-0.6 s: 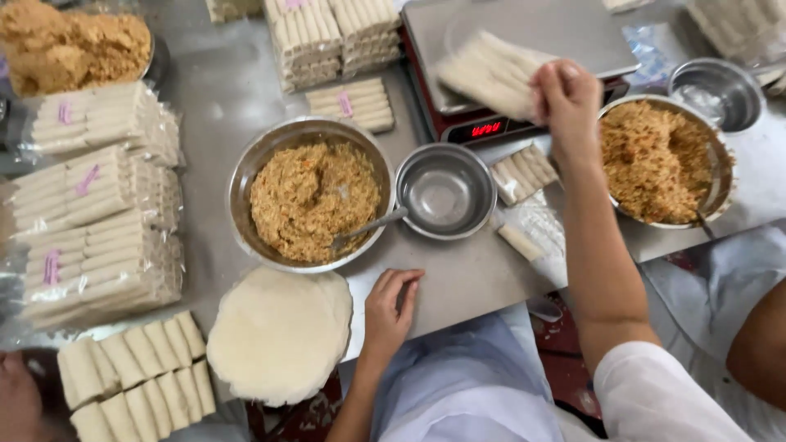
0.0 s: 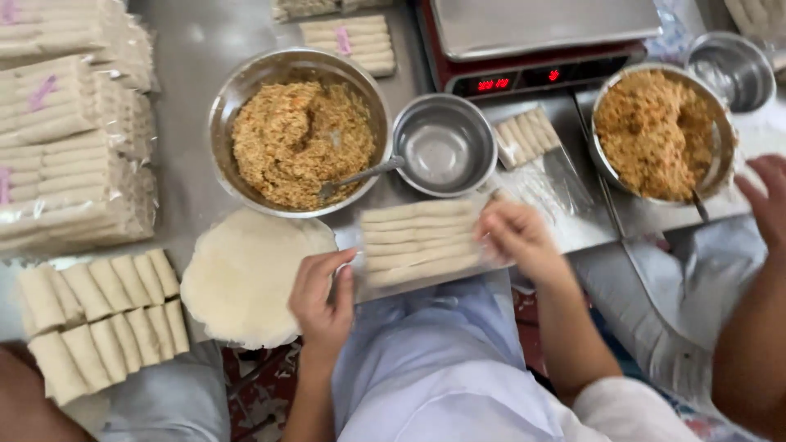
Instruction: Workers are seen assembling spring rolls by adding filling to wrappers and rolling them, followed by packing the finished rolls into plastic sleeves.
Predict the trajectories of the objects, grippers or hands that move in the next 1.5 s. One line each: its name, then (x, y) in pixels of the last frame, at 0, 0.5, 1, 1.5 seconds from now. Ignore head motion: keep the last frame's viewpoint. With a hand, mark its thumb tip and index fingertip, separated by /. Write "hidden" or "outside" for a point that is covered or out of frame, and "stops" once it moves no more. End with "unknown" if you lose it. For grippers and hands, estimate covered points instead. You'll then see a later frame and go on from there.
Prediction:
clear plastic pack of spring rolls: (421, 242) (404, 248) (406, 248) (399, 250)
left hand: (348, 265)/(356, 251) (409, 262)/(376, 223) (400, 258)/(367, 218) (447, 278)/(423, 224)
right hand: (487, 215)/(479, 231) (450, 245)/(437, 222) (450, 250)/(440, 217) (492, 299)/(476, 298)

